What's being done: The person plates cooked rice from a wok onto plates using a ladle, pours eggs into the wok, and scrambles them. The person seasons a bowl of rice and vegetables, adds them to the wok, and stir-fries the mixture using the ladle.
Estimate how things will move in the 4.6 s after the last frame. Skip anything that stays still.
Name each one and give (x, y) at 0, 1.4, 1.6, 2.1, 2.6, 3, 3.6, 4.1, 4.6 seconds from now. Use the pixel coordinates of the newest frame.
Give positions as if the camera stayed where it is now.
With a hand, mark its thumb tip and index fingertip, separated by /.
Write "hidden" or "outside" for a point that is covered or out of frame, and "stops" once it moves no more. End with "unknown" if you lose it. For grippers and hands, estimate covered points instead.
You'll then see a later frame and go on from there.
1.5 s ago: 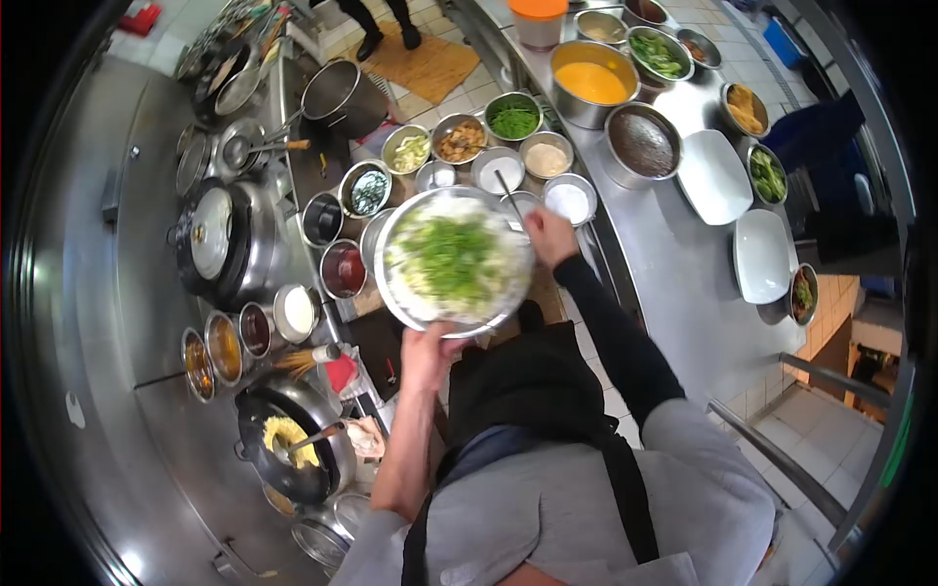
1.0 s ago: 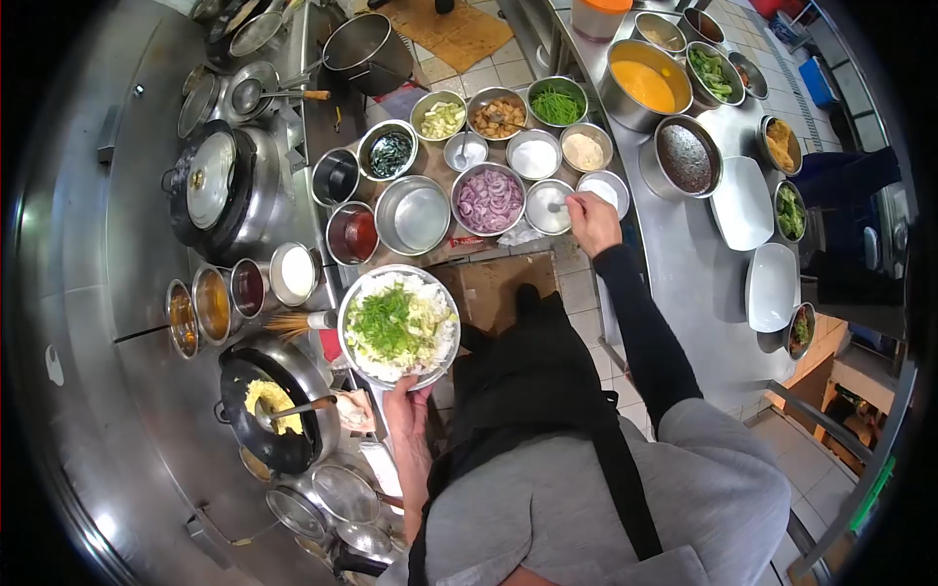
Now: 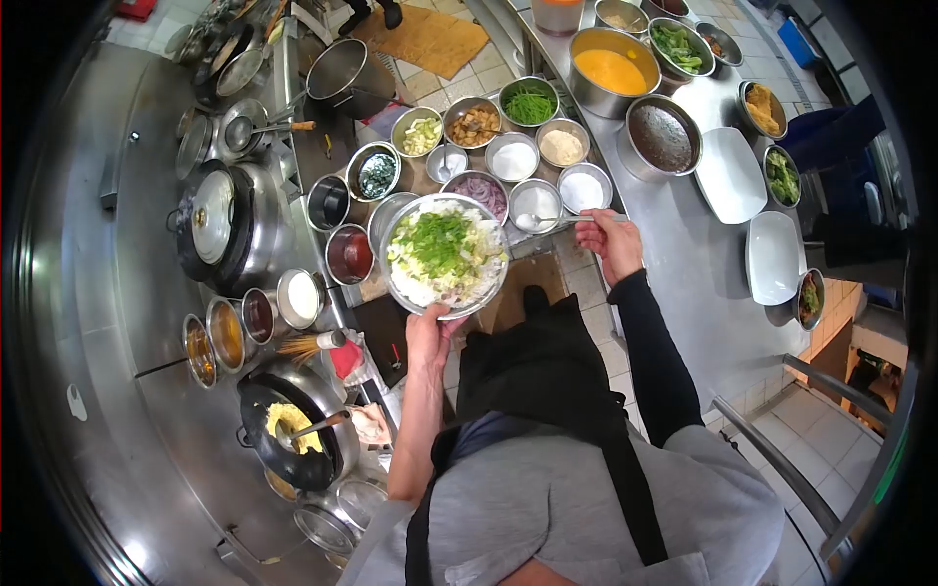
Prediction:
steel mixing bowl: (444, 256) (492, 237) (496, 238) (466, 247) (482, 221) (477, 248) (486, 243) (305, 420) (277, 502)
small metal seasoning spoon: (557, 220) (593, 201) (583, 154) (570, 160) (568, 162) (580, 189) (607, 189) hidden hidden
long metal ladle with wooden grip: (306, 429) (306, 429) (306, 429) (306, 429) (306, 429) (306, 429) (306, 429) (306, 429) (289, 418)
rice with chopped vegetables: (444, 253) (488, 236) (494, 236) (464, 248) (481, 220) (473, 247) (492, 233) (326, 390) (278, 498)
left hand: (444, 306)/(448, 292) (475, 286)/(480, 275) (481, 287)/(487, 273) (457, 302)/(464, 291) (470, 271)/(474, 257) (461, 301)/(468, 288) (479, 286)/(488, 273) (357, 433)/(347, 411) (302, 506)/(302, 500)
right hand: (598, 210)/(584, 213) (636, 200)/(618, 200) (601, 164)/(596, 158) (587, 157)/(579, 157) (615, 169)/(599, 165) (593, 193)/(589, 191) (628, 190)/(629, 184) (394, 365)/(387, 358) (327, 423)/(312, 417)

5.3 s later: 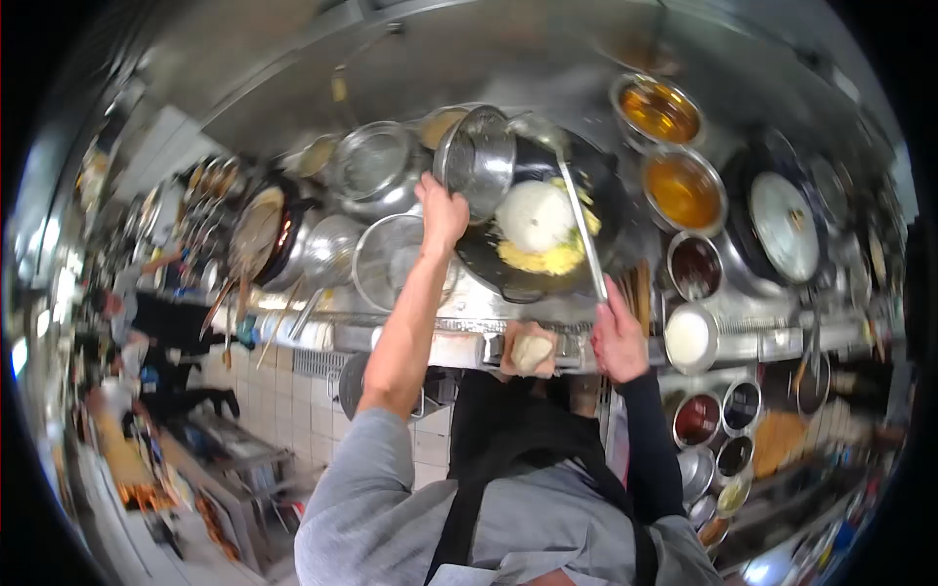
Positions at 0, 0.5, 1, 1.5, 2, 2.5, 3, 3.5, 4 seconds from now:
steel mixing bowl: (475, 164) (308, 480) outside outside hidden hidden hidden hidden hidden
long metal ladle with wooden grip: (576, 205) (537, 189) (351, 149) (342, 165) (366, 147) (411, 153) (566, 215) (560, 228) (550, 237)
small white rag: (531, 350) (531, 350) (531, 350) (531, 350) (531, 350) (531, 350) (537, 349) (538, 339) (478, 368)
rice with chopped vegetables: (535, 217) (535, 217) (535, 217) (535, 217) (535, 217) (535, 217) (535, 217) (515, 222) (510, 226)
left hand: (454, 201)/(436, 180) (339, 503)/(332, 495) outside (446, 557)/(451, 551) (456, 542)/(462, 545) (446, 484)/(444, 482) (525, 358)/(509, 335) (537, 354)/(524, 341) (474, 362)/(488, 361)
right hand: (601, 312)/(605, 282) (563, 280)/(561, 257) (352, 145)/(351, 150) (330, 174)/(338, 175) (354, 154)/(365, 153) (439, 173)/(424, 181) (587, 311)/(591, 276) (579, 313)/(594, 280) (576, 319)/(584, 290)

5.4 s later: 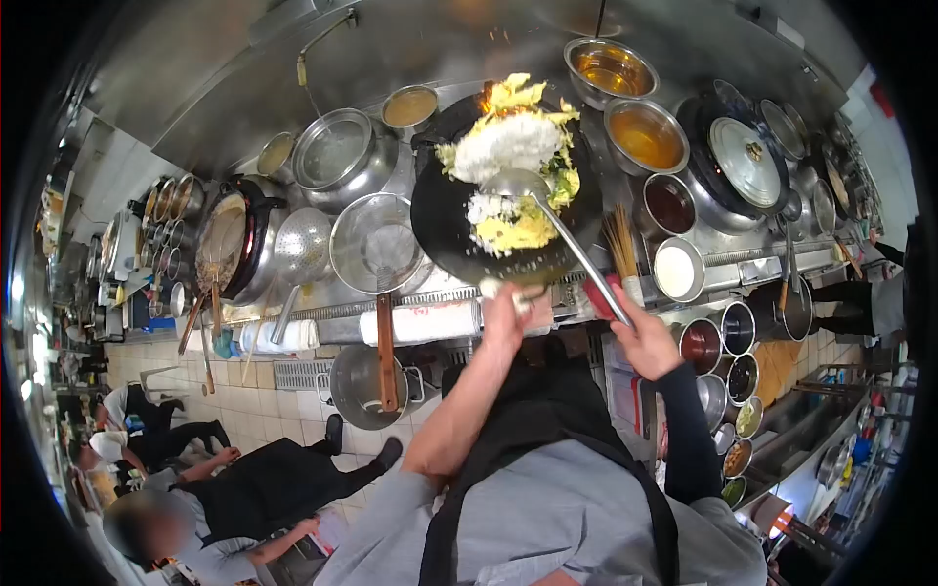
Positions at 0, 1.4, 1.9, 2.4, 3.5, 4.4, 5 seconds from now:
long metal ladle with wooden grip: (564, 234) (550, 231) (559, 194) (530, 117) (540, 139) (537, 159) (536, 154)
black wok: (506, 195) (504, 198) (503, 168) (506, 163) (506, 163) (506, 172) (499, 210)
small white rag: (501, 290) (508, 301) (502, 247) (429, 309) stops
pink cloth: (533, 312) (533, 312) (533, 312) (533, 312) (505, 287) (529, 254) (525, 290)
rice with chopped vegetables: (507, 158) (503, 176) (505, 171) (506, 167) (504, 171) (497, 178) (495, 203)
left hand: (514, 285)/(518, 286) (526, 300)/(526, 301) (516, 242)/(518, 243) (450, 315)/(409, 301) (485, 286)/(493, 273) (549, 251)/(534, 264) (545, 283)/(528, 294)
right hand: (618, 324)/(619, 281) (596, 291)/(593, 257) (603, 190)/(603, 180) (509, 47)/(524, 65) (532, 104)/(547, 119) (533, 97)/(546, 123) (559, 43)/(577, 84)

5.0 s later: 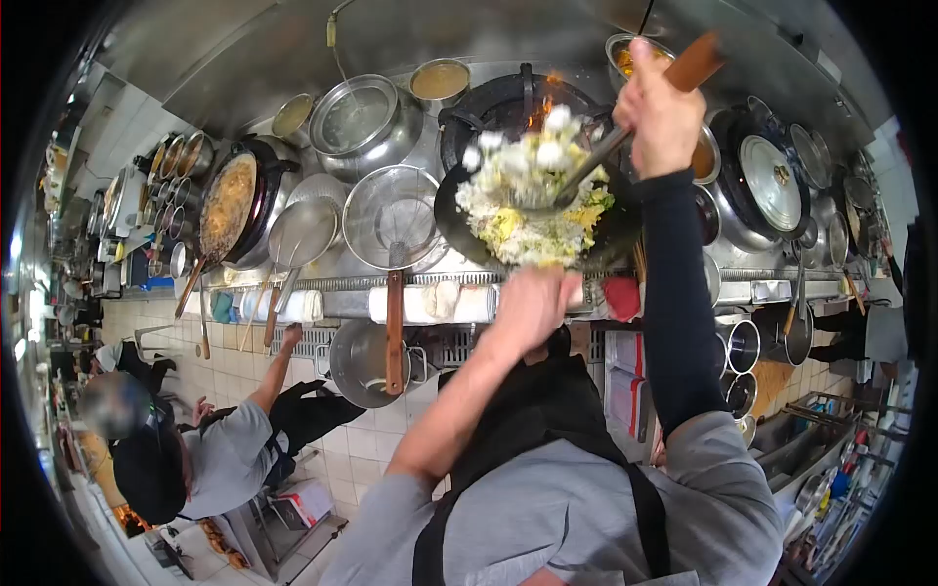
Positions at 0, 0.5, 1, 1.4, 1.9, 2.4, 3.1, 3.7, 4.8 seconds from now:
long metal ladle with wooden grip: (598, 154) (601, 170) (626, 122) (597, 111) (568, 109) (562, 145) (600, 137) (601, 169) (606, 149)
black wok: (536, 201) (536, 189) (538, 158) (535, 145) (533, 158) (533, 158) (538, 154) (539, 187) (538, 181)
pink cloth: (554, 287) (554, 273) (554, 248) (552, 235) (555, 234) (555, 234) (561, 236) (571, 259) (553, 300)
rice with chopped vegetables: (533, 193) (537, 176) (539, 154) (534, 143) (539, 144) (536, 163) (540, 148) (542, 195) (539, 140)
left hand: (576, 283)/(556, 291) (576, 266)/(557, 276) (571, 247)/(555, 252) (570, 232)/(559, 234) (649, 310)/(644, 292) (721, 424)/(711, 391) (572, 238)/(559, 243) (582, 249)/(565, 262) (568, 303)/(551, 310)
right hand: (640, 43)/(651, 89) (632, 73)/(643, 109) (641, 34)/(658, 70) (602, 52)/(606, 75) (556, 38)/(572, 62) (575, 79)/(586, 100) (598, 110)/(611, 128) (612, 95)/(626, 126) (651, 88)/(653, 117)

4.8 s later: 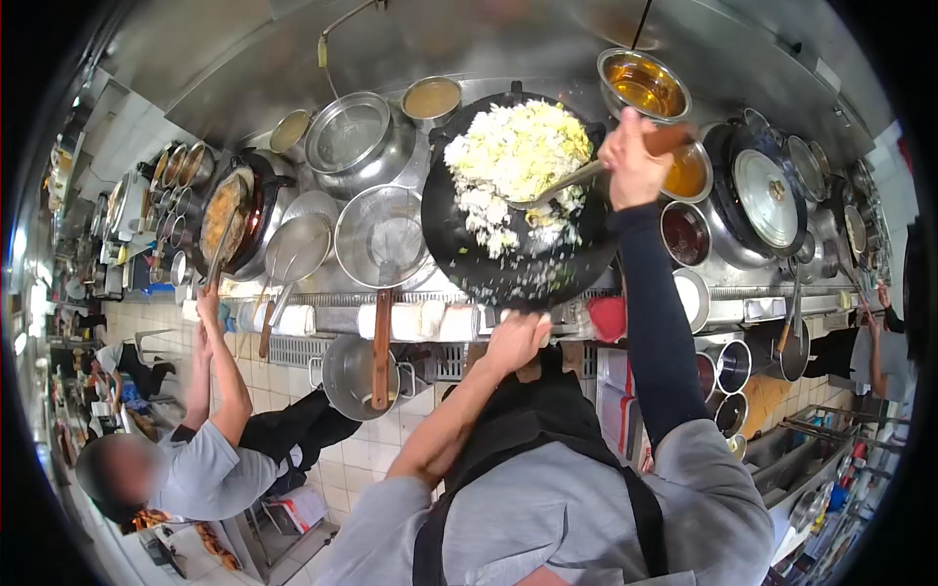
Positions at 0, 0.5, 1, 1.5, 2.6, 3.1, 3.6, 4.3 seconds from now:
long metal ladle with wooden grip: (579, 176) (553, 154) (558, 117) (532, 122) (599, 181) (588, 137) (562, 168) (592, 190)
black wok: (520, 204) (519, 172) (517, 168) (516, 169) (521, 170) (526, 171) (515, 197) (515, 233)
pink cloth: (531, 324) (539, 266) (522, 255) (526, 255) (527, 258) (533, 262) (535, 309) (529, 315)
rice with chopped vegetables: (516, 166) (517, 179) (514, 170) (511, 177) (524, 169) (536, 168) (518, 200) (516, 192)
left hand: (548, 326)/(532, 332) (556, 262)/(541, 268) (548, 255)/(541, 256) (548, 257)/(540, 258) (548, 252)/(536, 263) (547, 259)/(533, 268) (554, 309)/(545, 313) (549, 317)/(534, 321)
right hand: (626, 111)/(628, 142) (547, 104)/(555, 124) (563, 63)/(565, 87) (519, 62)/(533, 89) (610, 134)/(621, 167) (597, 76)/(600, 103) (582, 88)/(590, 122) (634, 89)/(645, 132)

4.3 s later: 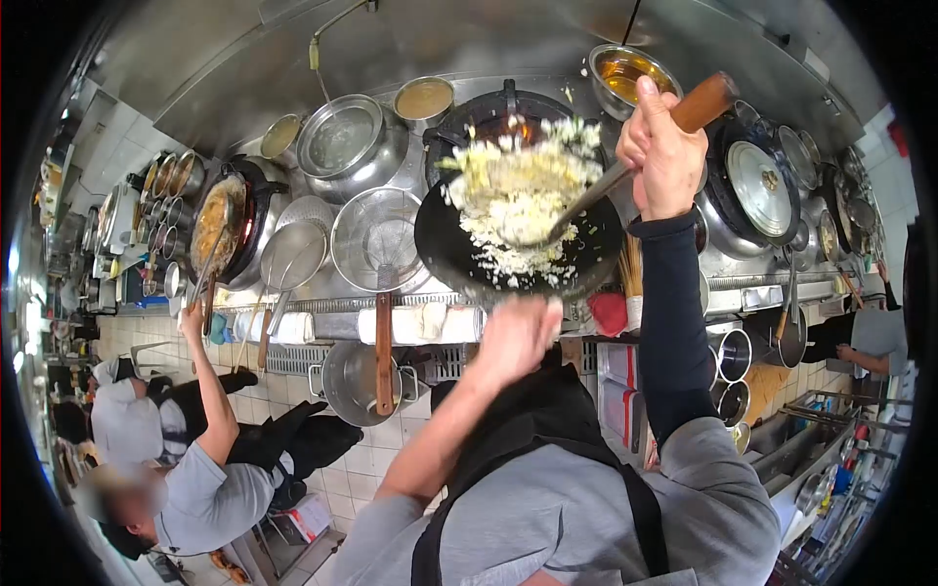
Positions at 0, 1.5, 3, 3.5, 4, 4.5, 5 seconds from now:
long metal ladle with wooden grip: (601, 186) (547, 113) (545, 172) (586, 143) (601, 184) (591, 150) (569, 146)
black wok: (519, 231) (510, 168) (519, 178) (521, 239) (525, 239) (523, 189) (514, 158)
pink cloth: (538, 314) (532, 260) (526, 264) (535, 356) (540, 343) (535, 287) (533, 258)
rice with chopped vegetables: (522, 190) (512, 176) (508, 185) (522, 203) (521, 181) (520, 169) (508, 173)
left hand: (556, 314)/(541, 319) (550, 257)/(541, 260) (545, 268)/(533, 275) (554, 356)/(542, 357) (557, 342)/(543, 349) (550, 287)/(536, 292) (551, 254)/(539, 258)
right hand: (641, 86)/(652, 129) (538, 53)/(542, 78) (534, 115)/(549, 137) (620, 46)/(631, 82) (640, 93)/(648, 130) (618, 66)/(638, 100) (577, 82)/(585, 103)

